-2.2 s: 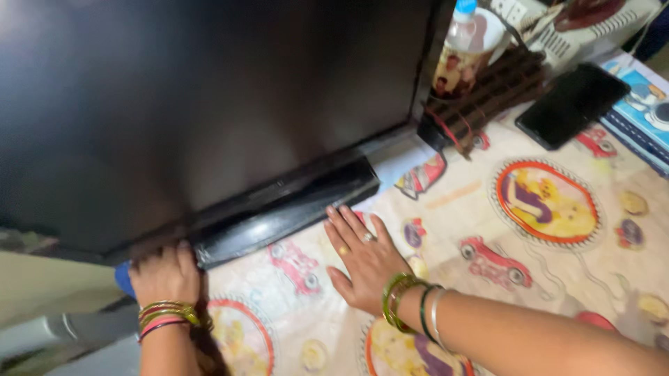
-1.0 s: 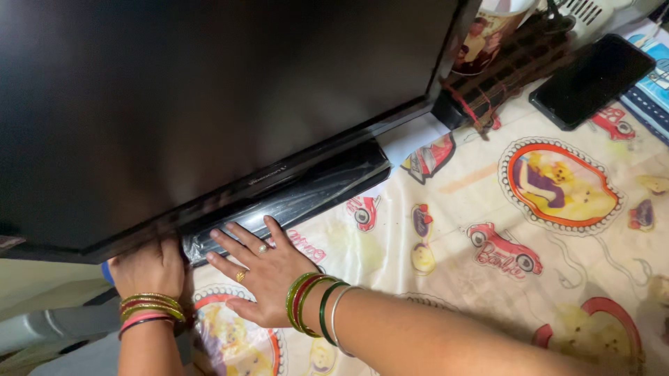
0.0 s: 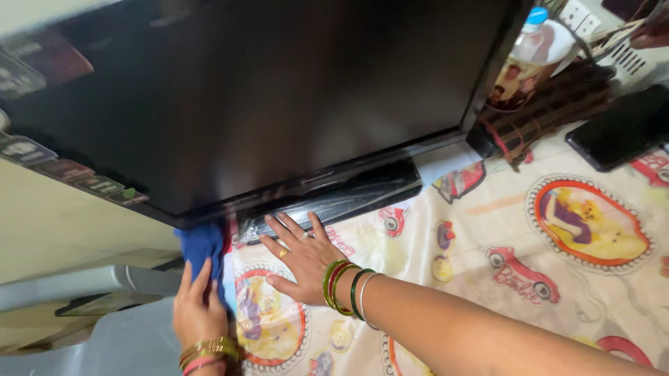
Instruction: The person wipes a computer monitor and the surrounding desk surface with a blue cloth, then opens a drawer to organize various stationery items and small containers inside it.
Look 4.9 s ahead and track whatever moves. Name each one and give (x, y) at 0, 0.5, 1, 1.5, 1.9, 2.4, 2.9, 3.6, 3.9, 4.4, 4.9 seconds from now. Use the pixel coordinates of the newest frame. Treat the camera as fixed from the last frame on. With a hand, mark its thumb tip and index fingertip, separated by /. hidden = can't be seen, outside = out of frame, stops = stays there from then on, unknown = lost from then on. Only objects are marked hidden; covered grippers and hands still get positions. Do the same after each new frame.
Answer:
blue cloth: (203, 251) (222, 329) (342, 273) (463, 241) (558, 216) (628, 271) (639, 226) outside (651, 315) outside outside
left hand: (212, 285)/(206, 265) (288, 329)/(278, 314) (350, 277)/(334, 253) unknown
right hand: (270, 280)/(264, 235) (342, 283)/(333, 235) (417, 280)/(420, 226) (465, 260)/(450, 222) (533, 221)/(529, 178) (540, 216)/(531, 176) (551, 209)/(537, 171) (545, 195)/(525, 178) (555, 245)/(524, 201) (536, 281)/(498, 243) (554, 352)/(513, 297)

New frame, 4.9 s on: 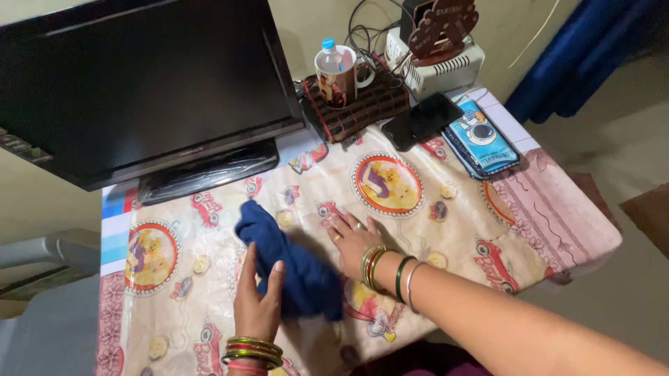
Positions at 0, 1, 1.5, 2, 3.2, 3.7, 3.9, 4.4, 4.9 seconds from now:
blue cloth: (287, 266) (286, 227) stops
cartoon-print plastic table cover: (314, 245) (331, 260) (331, 233) (327, 202) stops
pink floral tablecloth: (559, 214) (338, 357) (345, 321) (352, 284) (347, 268) stops
dark sliding drawer: hidden hidden hidden (289, 374) (283, 362) (282, 346) (292, 348) outside outside
left hand: (278, 276)/(265, 255) (310, 365)/(310, 347) outside (230, 367)/(225, 373) (316, 327)/(309, 323) (309, 318)/(308, 311) (323, 322)/(315, 323) outside outside
right hand: (345, 260)/(328, 228) outside/(334, 362) (365, 306)/(334, 290) (345, 355)/(319, 316) (348, 336)/(312, 303) stops

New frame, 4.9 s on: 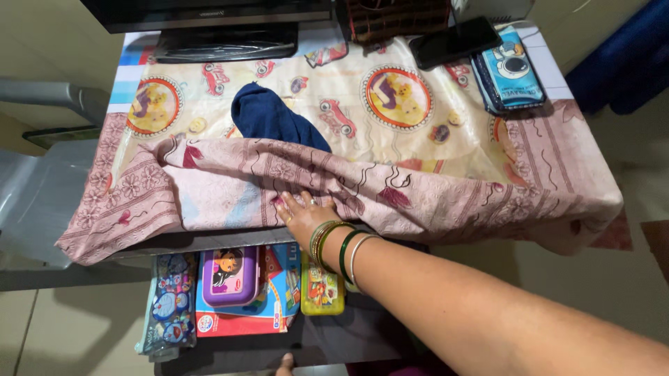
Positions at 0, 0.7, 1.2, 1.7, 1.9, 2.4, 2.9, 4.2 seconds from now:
dark sliding drawer: (298, 324) (299, 308) stops
blue cartoon pencil pouch: (171, 303) (167, 291) (181, 285) (167, 271) (165, 290) (165, 297) (168, 301) (180, 285)
long grey pencil box: hidden hidden (161, 281) (158, 286) (156, 288) (166, 296) outside (164, 117)
left hand: (270, 352)/(254, 353) (173, 302)/(127, 319) (194, 298)/(166, 293) (166, 304)/(146, 296) (172, 308)/(149, 302) (179, 322)/(165, 320) (85, 329)/(76, 316) (183, 187)/(164, 184)
right hand: (304, 247)/(279, 205) (303, 248)/(276, 205) (296, 234)/(276, 202) (171, 316)/(134, 298) (181, 310)/(164, 299) (186, 311)/(181, 305) (187, 327)/(161, 301) (273, 201)/(258, 161)

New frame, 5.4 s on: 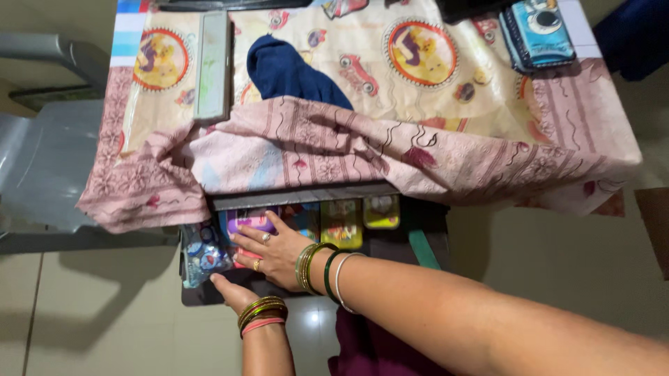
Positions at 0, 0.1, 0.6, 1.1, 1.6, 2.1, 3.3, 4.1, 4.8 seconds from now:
cartoon-print plastic table cover: (337, 73) (337, 73) (337, 73) (337, 73) (337, 73) (337, 73) (337, 73) (302, 130) (328, 134)
pink floral tablecloth: (345, 151) (345, 151) (345, 151) (345, 151) (345, 151) (345, 151) (308, 166) (364, 203) (565, 147)
dark sliding drawer: (319, 256) (319, 238) (284, 240) (239, 239) (234, 235) hidden hidden hidden hidden
blue cartoon pencil pouch: (204, 254) (204, 254) (217, 247) (228, 242) hidden hidden hidden hidden hidden
left hand: (212, 273)/(238, 248) (206, 260)/(239, 233) (200, 243)/(222, 222) (232, 244)/(222, 236) (220, 226)/(199, 210) (198, 190)/(192, 185) (149, 224)/(147, 221) (237, 197)/(236, 169) (254, 159)/(245, 140)
right hand: (265, 271)/(238, 253) (268, 265)/(239, 248) (278, 234)/(248, 211) (273, 237)/(241, 214) (274, 246)/(241, 217) (265, 244)/(235, 211) (281, 189)/(267, 145) (270, 228)/(267, 204) (337, 187)/(334, 179)

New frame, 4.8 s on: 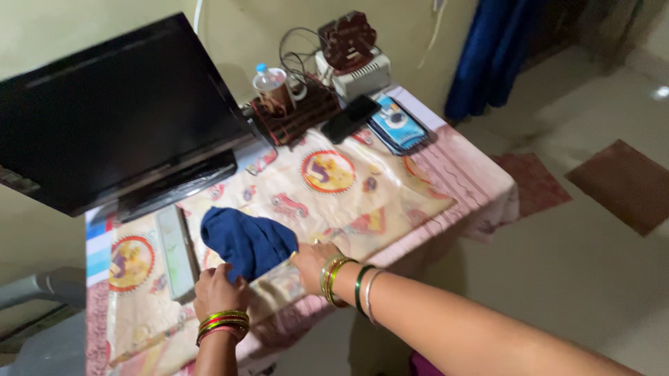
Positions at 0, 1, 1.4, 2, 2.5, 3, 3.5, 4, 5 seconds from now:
blue cloth: (247, 240) (247, 240) (247, 240) (247, 240) (247, 240) (247, 240) (247, 240) (246, 243) (191, 228)
long grey pencil box: (178, 253) (173, 235) (171, 233) (171, 266) (172, 269) (166, 264) (154, 252) stops
bunch of pens: hidden hidden hidden (190, 291) (190, 291) (189, 296) (189, 250) (252, 219) (217, 242)
left hand: (239, 278)/(228, 267) (197, 247)/(169, 246) (187, 239)/(168, 239) (154, 270)/(156, 268) (151, 275)/(153, 274) (143, 271)/(142, 270) (130, 255)/(113, 252) (240, 241)/(221, 226) (189, 214)/(180, 221)
right hand: (308, 271)/(304, 265) (203, 232)/(198, 228) (190, 227)/(190, 244) (188, 236)/(189, 240) (175, 275)/(171, 262) (184, 275)/(181, 263) (183, 239)/(190, 225) (243, 197)/(243, 205) (186, 199)/(194, 230)

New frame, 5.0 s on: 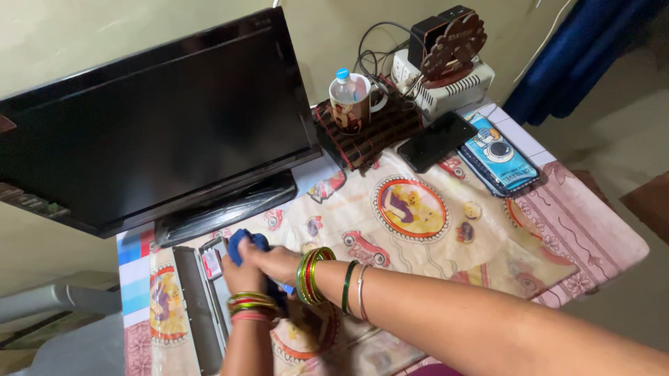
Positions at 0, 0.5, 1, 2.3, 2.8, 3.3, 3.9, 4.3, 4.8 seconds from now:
blue cloth: (256, 266) (281, 264) (304, 290) stops
long grey pencil box: (209, 303) (209, 303) (209, 303) (209, 303) (209, 303) (209, 303) (209, 303) (231, 302) (237, 309)
bunch of pens: (286, 287) (283, 205) (279, 215) (361, 91) (358, 101) (361, 97) (364, 92) stops
left hand: (250, 244)/(236, 248) (269, 237)/(271, 236) (268, 229)/(268, 223) (351, 90)/(356, 80) (352, 107)/(354, 95) (345, 108)/(352, 91) (232, 233)/(225, 223) (234, 293)/(194, 277) (208, 304)/(199, 289)
right hand: (253, 234)/(257, 265) (268, 210)/(260, 213) (282, 179)/(275, 186) (363, 136)/(364, 120) (366, 132)/(364, 104) (365, 152)/(364, 95) (273, 232)/(255, 224) (239, 290)/(232, 280) (247, 282)/(235, 251)

